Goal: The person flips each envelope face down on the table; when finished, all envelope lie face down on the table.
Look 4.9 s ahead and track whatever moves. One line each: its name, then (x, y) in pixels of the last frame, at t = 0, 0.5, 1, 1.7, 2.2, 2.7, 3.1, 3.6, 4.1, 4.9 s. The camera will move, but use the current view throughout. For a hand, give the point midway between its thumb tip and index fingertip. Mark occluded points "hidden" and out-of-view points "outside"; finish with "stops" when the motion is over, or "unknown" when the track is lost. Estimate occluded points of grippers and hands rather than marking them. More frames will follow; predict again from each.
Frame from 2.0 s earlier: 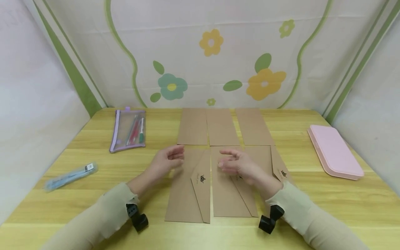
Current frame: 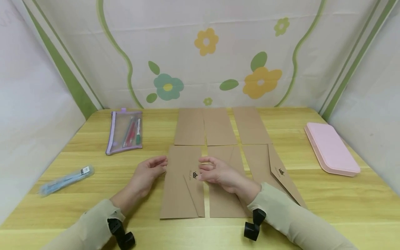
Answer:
brown paper envelope: (184, 179) (178, 176) (174, 174) (180, 172) (182, 172) (185, 172) (187, 172) (189, 172) (191, 167) (188, 165)
left hand: (164, 164) (160, 160) (159, 155) (173, 147) (178, 147) (180, 146) (181, 146) (187, 146) (180, 148) (168, 156)
right hand: (198, 170) (192, 170) (186, 172) (183, 172) (181, 162) (178, 166) (179, 166) (186, 167) (198, 161) (204, 161)

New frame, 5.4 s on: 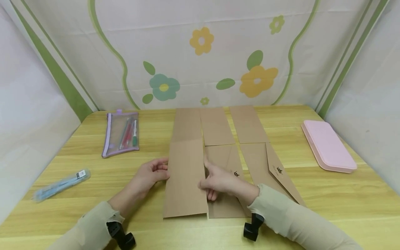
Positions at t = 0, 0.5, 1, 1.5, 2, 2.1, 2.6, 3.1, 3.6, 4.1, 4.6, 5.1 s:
left hand: (168, 168) (169, 174) (169, 174) (171, 175) (182, 167) (187, 168) (207, 171) (211, 170) (211, 168) (214, 167) (210, 162) (203, 164)
right hand: (202, 171) (201, 176) (200, 176) (200, 176) (208, 168) (212, 168) (228, 168) (242, 171) (240, 179) (237, 170) (236, 169) (231, 170)

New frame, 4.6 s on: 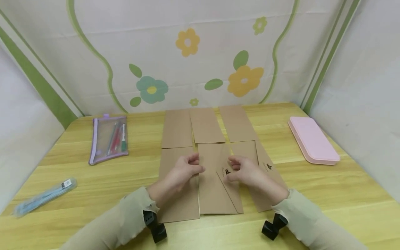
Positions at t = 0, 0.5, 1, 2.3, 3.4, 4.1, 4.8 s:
brown paper envelope: (217, 177) (214, 179) (208, 175) (213, 171) (213, 170) (215, 169) (211, 158)
left hand: (201, 163) (195, 165) (192, 157) (210, 145) (209, 146) (214, 152) (195, 157)
right hand: (227, 168) (222, 169) (215, 168) (213, 169) (210, 165) (220, 163) (226, 157)

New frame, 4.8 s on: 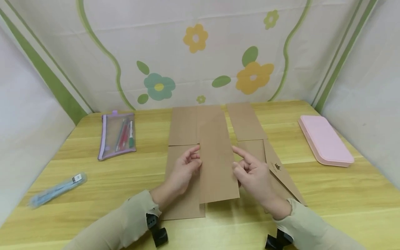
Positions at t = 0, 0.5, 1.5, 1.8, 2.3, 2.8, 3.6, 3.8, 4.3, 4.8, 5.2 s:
brown paper envelope: (217, 158) (218, 163) (223, 177) stops
left hand: (201, 155) (197, 156) (204, 174) (204, 173) (203, 173) (205, 172) (236, 160) (243, 159) (250, 160) stops
right hand: (233, 157) (236, 160) (236, 171) (235, 170) (235, 170) (235, 170) (264, 156) (273, 153) (282, 154) (279, 154) (279, 155)

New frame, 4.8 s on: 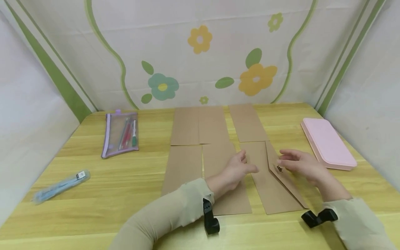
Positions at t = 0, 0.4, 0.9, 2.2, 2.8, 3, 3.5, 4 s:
brown paper envelope: (269, 174) (267, 175) (268, 176) (253, 173) (249, 171) (249, 171) (251, 170) (254, 170)
left hand: (253, 161) (250, 159) (247, 157) (236, 150) (236, 146) (238, 144) (244, 141) (249, 140)
right hand: (281, 156) (281, 157) (280, 158) (260, 161) (253, 161) stops

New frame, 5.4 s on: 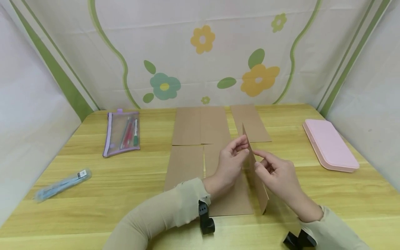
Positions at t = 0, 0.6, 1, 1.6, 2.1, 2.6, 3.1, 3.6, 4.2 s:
brown paper envelope: (256, 169) (258, 168) (262, 160) (267, 154) (268, 159) (272, 169) (271, 172) (271, 174) (271, 176)
left hand: (249, 143) (250, 151) (243, 151) (242, 151) (244, 152) (250, 160) (252, 164) (253, 167) (254, 171)
right hand: (256, 160) (266, 160) (278, 154) (289, 148) (290, 153) (290, 160) (288, 165) (287, 167) (286, 169)

